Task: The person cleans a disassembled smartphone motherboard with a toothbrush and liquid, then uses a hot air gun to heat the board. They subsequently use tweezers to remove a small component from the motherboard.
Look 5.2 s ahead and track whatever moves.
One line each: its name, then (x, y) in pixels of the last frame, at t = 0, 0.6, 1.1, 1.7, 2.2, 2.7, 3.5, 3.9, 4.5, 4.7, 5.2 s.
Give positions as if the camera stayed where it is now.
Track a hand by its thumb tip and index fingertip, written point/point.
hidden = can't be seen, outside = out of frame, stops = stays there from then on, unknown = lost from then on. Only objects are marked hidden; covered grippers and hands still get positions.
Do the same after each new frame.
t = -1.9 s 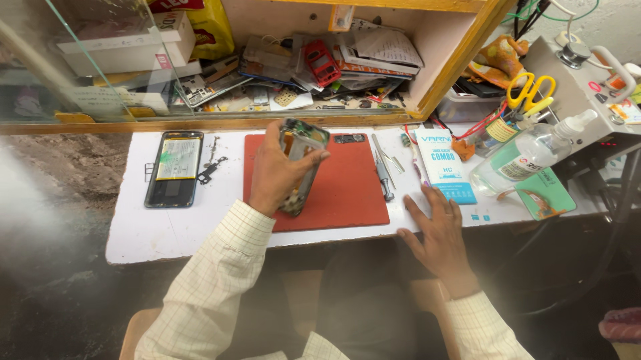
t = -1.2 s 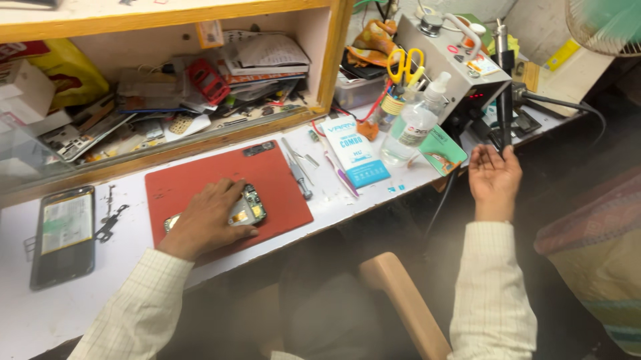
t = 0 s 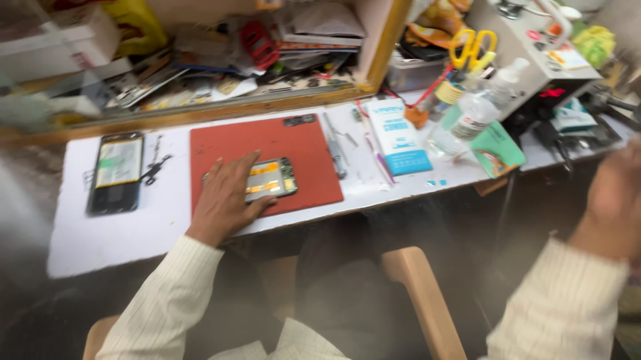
black hot air gun with hose: hidden (376, 208) (357, 199) (354, 198) (354, 196) (355, 193) (356, 194) (356, 197) (353, 195) (353, 197) (358, 202)
right hand: outside/(640, 131) (368, 217)/(374, 192) (344, 204)/(352, 184) (343, 202)/(349, 182) (345, 202)/(351, 180) (346, 198)/(353, 178) (343, 198)/(350, 178) (344, 201)/(350, 182) (342, 201)/(347, 181) (341, 202)/(347, 181) (344, 205)/(348, 186)

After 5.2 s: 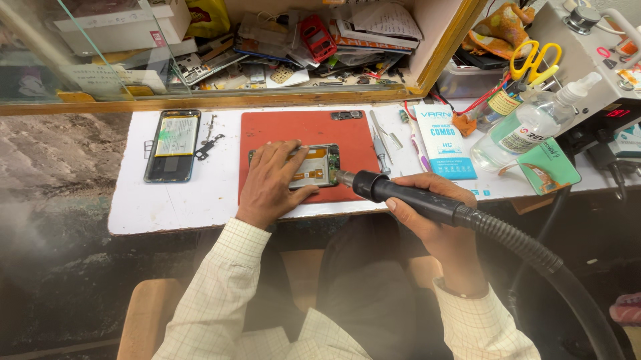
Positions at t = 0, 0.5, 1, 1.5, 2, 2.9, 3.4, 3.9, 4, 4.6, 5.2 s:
black hot air gun with hose: (409, 198) (407, 201) (406, 199) (408, 196) (405, 196) (398, 198) (398, 196) (394, 189) stops

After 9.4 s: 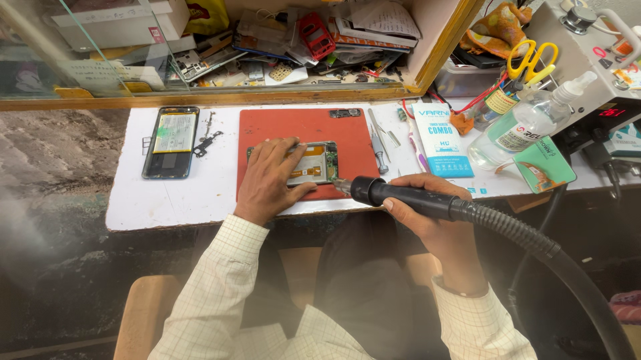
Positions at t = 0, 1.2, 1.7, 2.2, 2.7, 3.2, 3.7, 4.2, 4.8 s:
black hot air gun with hose: (403, 199) (406, 186) (402, 181) (402, 181) (403, 183) (404, 184) (404, 189) (403, 196) (405, 194)
left hand: (314, 190)/(302, 147) (313, 191)/(303, 148) (313, 191)/(303, 148) (313, 191)/(303, 148) (313, 190)/(303, 147) (314, 190)/(304, 147) (313, 191)/(303, 146) (313, 190)/(303, 147) (289, 158)/(284, 142)
right hand: (387, 204)/(394, 184) (392, 188)/(401, 172) (391, 185)/(400, 168) (392, 184)/(401, 169) (392, 185)/(400, 170) (392, 187)/(399, 170) (392, 190)/(399, 175) (389, 198)/(395, 182) (391, 195)/(396, 180)

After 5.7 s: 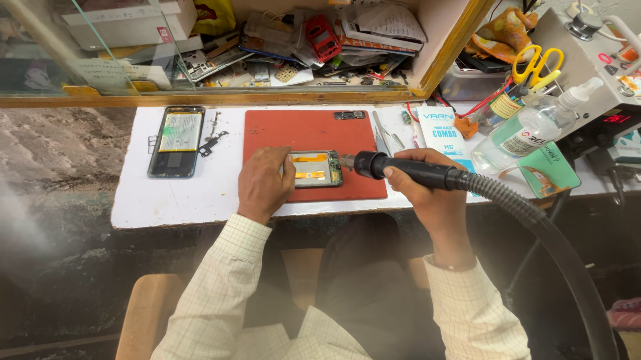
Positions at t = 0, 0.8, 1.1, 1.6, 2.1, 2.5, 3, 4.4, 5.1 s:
black hot air gun with hose: (403, 170) (395, 158) (395, 156) (401, 164) (409, 171) (410, 175) (402, 177) (398, 159) (398, 155)
right hand: (388, 170)/(396, 160) (382, 158)/(389, 149) (381, 158)/(388, 149) (389, 166)/(395, 156) (397, 173)/(401, 162) (397, 175)/(401, 164) (390, 181)/(394, 171) (384, 161)/(388, 151) (384, 155)/(390, 146)

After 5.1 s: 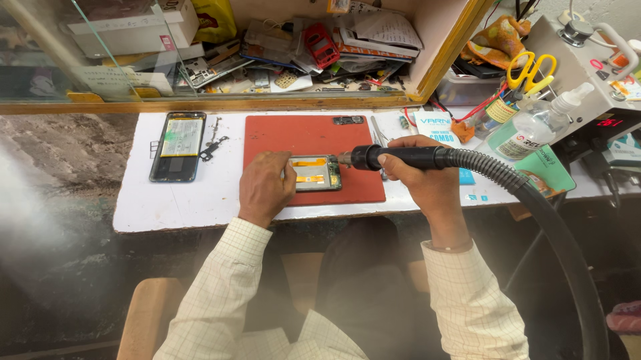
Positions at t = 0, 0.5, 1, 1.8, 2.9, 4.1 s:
black hot air gun with hose: (396, 158) (394, 159) (400, 175) (389, 164) (395, 160) (397, 169)
right hand: (383, 158)/(388, 150) (382, 160)/(388, 151) (390, 178)/(394, 167) (378, 167)/(383, 158) (383, 162)/(389, 153) (385, 172)/(390, 163)

